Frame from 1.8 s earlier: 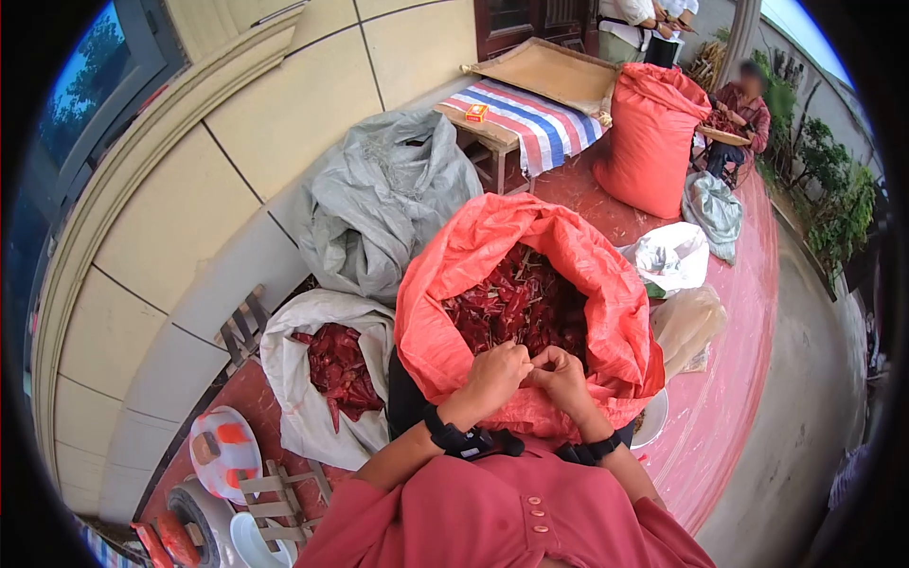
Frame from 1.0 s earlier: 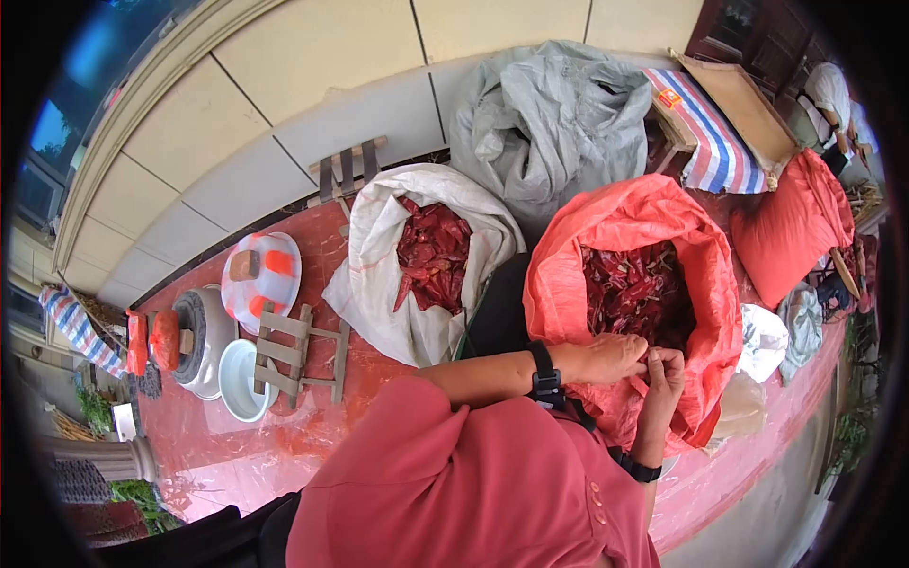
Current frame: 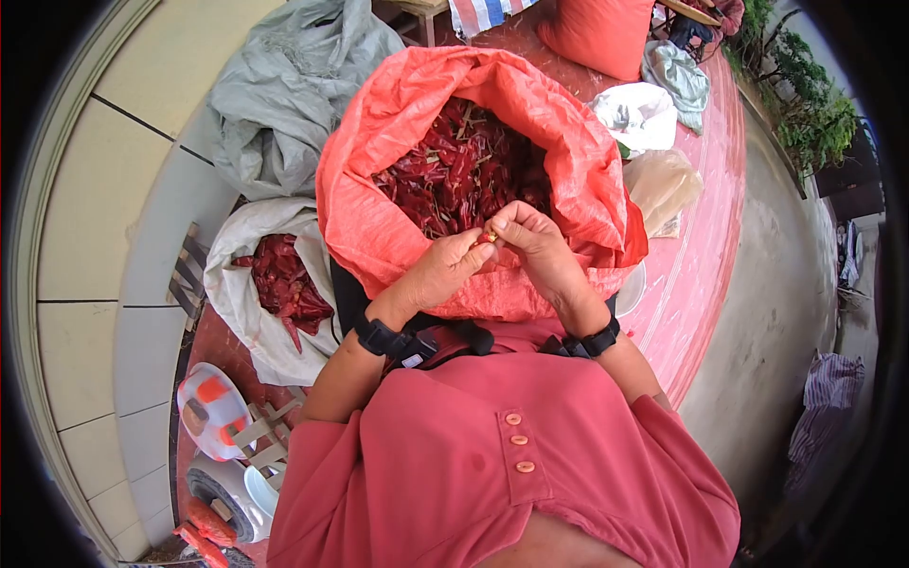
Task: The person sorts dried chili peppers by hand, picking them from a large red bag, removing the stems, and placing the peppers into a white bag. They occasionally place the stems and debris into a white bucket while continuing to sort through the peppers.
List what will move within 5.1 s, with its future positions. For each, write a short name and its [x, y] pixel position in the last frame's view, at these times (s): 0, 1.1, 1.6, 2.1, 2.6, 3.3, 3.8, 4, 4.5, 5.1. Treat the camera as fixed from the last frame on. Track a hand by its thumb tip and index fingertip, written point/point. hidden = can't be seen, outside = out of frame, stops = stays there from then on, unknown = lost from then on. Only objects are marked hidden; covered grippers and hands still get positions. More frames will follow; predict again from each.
dried red chili pepper: [484, 239] [443, 244] hidden hidden hidden hidden hidden hidden hidden hidden
left hand: [493, 248]/[493, 248] [439, 243]/[451, 248] [259, 285]/[257, 278] [319, 333]/[315, 347] [290, 339]/[289, 351] [291, 353]/[288, 350] [293, 346]/[295, 345] [260, 345]/[250, 340] [276, 280]/[280, 267] [417, 206]/[426, 199]
right hand: [499, 221]/[497, 228] [549, 211]/[543, 214] [652, 258]/[652, 253] [646, 258]/[643, 253] [643, 244]/[639, 241] [644, 245]/[640, 239] [657, 249]/[654, 243] [671, 236]/[670, 230] [556, 201]/[547, 191] [497, 266]/[492, 255]

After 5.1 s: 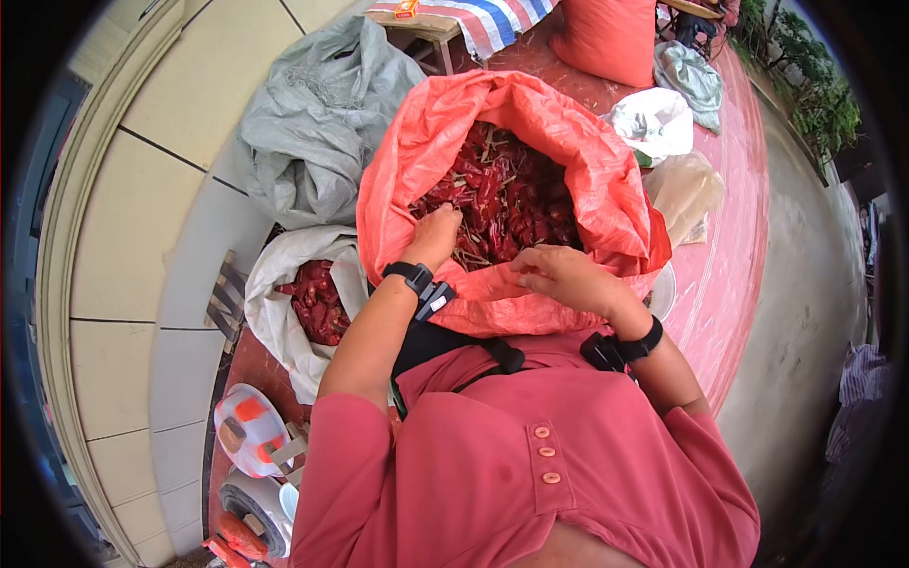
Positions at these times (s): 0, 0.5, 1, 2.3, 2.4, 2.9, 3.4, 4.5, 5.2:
dried red chili pepper: hidden [506, 199] [523, 233] [520, 255] [520, 255] [520, 249] [510, 254] hidden hidden
left hand: [448, 228]/[456, 221] [479, 223]/[471, 205] [530, 262]/[513, 209] [521, 269]/[515, 242] [519, 269]/[514, 251] [521, 254]/[522, 239] [515, 262]/[515, 251] [302, 302]/[288, 289] [505, 232]/[512, 218]
right hand: [525, 280]/[520, 271] [542, 195]/[519, 218] [547, 208]/[534, 207] [529, 234]/[519, 236] [526, 237]/[516, 235] [526, 234]/[519, 233] [522, 238]/[513, 240] [658, 272]/[658, 270] [682, 273]/[679, 264]

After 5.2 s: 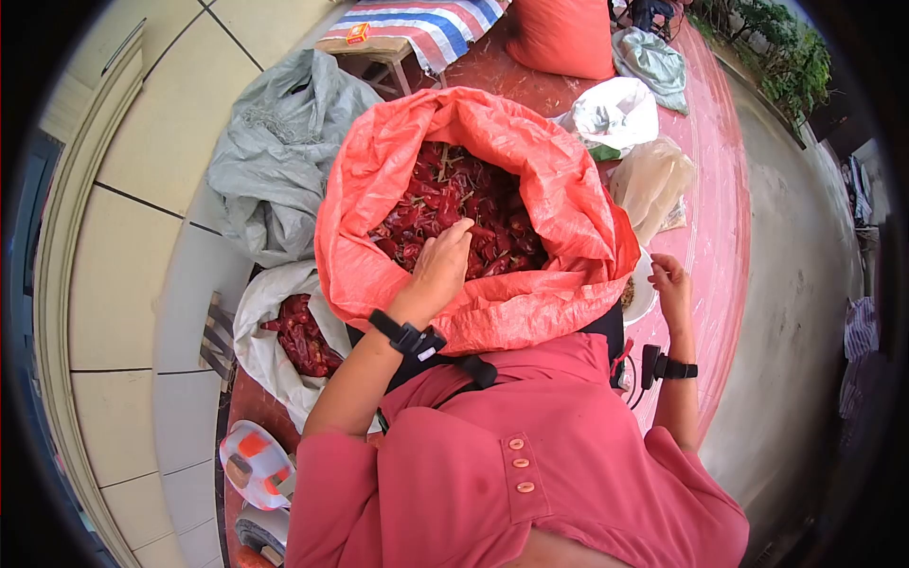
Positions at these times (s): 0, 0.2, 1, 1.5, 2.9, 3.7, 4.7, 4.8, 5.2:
dried red chili pepper: hidden [493, 241] [487, 258] [464, 254] [468, 259] [446, 306] hidden hidden hidden
left hand: [462, 252]/[469, 236] [489, 284]/[497, 257] [480, 299]/[485, 286] [457, 267]/[449, 253] [461, 237]/[473, 239] [448, 287]/[457, 272] [614, 340]/[630, 294] [619, 330]/[631, 294] [587, 308]/[596, 277]
right hand: [655, 266]/[651, 257] [639, 234]/[630, 224] [496, 239]/[488, 230] [485, 238]/[484, 232] [490, 229]/[479, 237] [548, 206]/[540, 213] [673, 162]/[683, 158] [655, 151]/[664, 145] [591, 159]/[593, 151]

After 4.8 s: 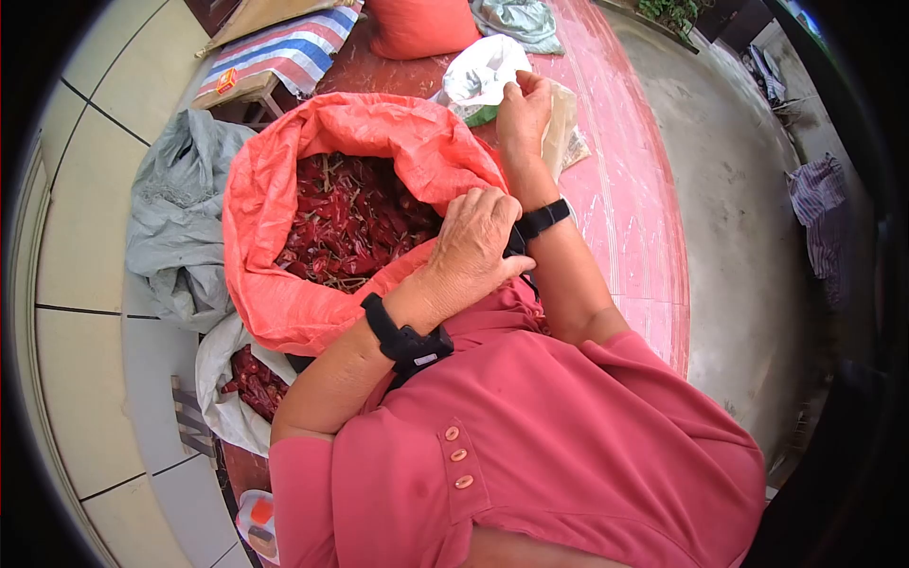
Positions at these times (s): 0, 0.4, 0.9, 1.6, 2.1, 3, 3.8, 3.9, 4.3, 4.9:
dried red chili pepper: hidden hidden hidden hidden hidden [293, 232] [217, 350] [218, 377] hidden hidden
left hand: [522, 258]/[516, 216] [484, 249]/[479, 216] [467, 250]/[461, 218] [464, 249]/[460, 215] [383, 318]/[378, 308] [317, 240]/[307, 209] [224, 352]/[203, 336] [224, 379]/[201, 370] [251, 380]/[223, 370] [282, 309]/[264, 287]
right hand: [507, 83]/[517, 75] [450, 115]/[451, 107] [422, 144]/[416, 142] [417, 153]/[411, 149] [381, 222]/[370, 213] [339, 242]/[296, 243] [401, 248]/[396, 238] [386, 240]/[380, 228] [352, 214]/[346, 199] [353, 188]/[351, 186]

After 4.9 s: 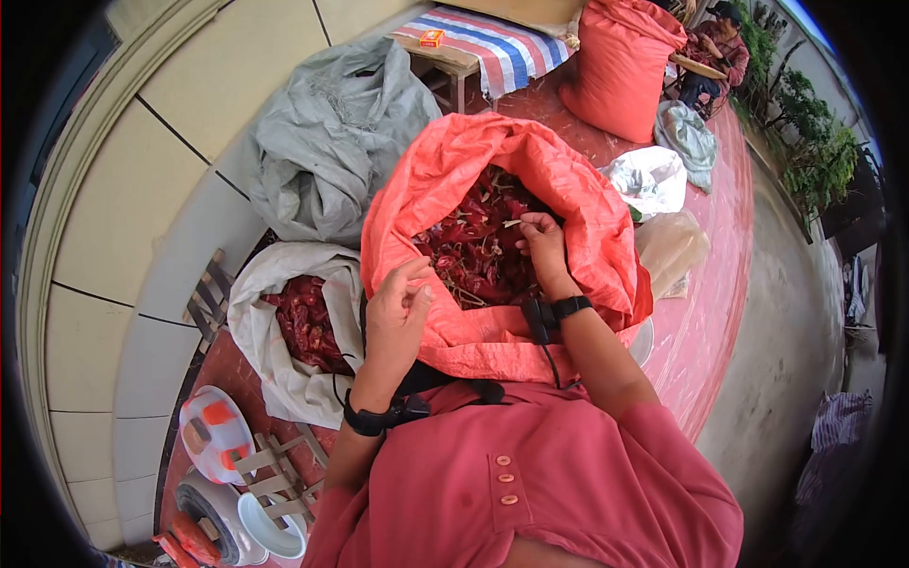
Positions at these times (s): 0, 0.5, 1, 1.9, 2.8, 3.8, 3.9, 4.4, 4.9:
dried red chili pepper: hidden [509, 256] [498, 266] [489, 236] [514, 252] [473, 269] [404, 275] hidden hidden
dried red chili pepper: hidden hidden hidden [515, 255] [538, 271] [538, 292] [543, 286] [508, 268] [491, 281]
left hand: [428, 293]/[425, 263] [517, 263]/[494, 222] [507, 272]/[501, 237] [499, 257]/[501, 253] [519, 269]/[520, 254] [481, 288]/[478, 270] [414, 295]/[410, 280] [362, 304]/[342, 268] [503, 283]/[499, 261]
right hand: [522, 223]/[522, 219] [529, 237]/[528, 231] [516, 255]/[522, 248] [677, 271]/[676, 265] [692, 311]/[699, 308] [554, 279]/[552, 277] [553, 273]/[553, 256] [524, 270]/[507, 245] [495, 280]/[477, 280]

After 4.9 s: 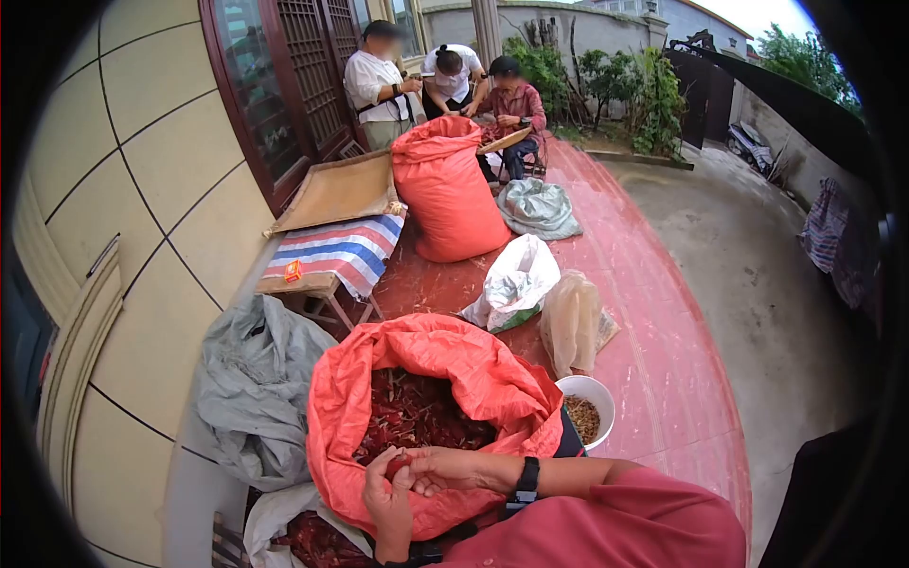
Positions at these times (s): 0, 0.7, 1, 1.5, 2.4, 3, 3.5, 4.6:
dried red chili pepper: [398, 467] [391, 479] [402, 479] [398, 468] [390, 444] [351, 474] hidden hidden
left hand: [401, 467]/[391, 454] [408, 482]/[388, 466] [419, 482]/[404, 468] [421, 469]/[423, 479] [406, 444]/[394, 431] [369, 471]/[349, 452] [311, 528]/[284, 516] [412, 466]/[397, 446]
right hand: [402, 465]/[393, 470] [395, 465]/[390, 466] [406, 465]/[400, 466] [411, 462]/[415, 460] [502, 367]/[499, 370] [549, 362]/[546, 356] [454, 434]/[448, 422] [406, 455]/[402, 444]

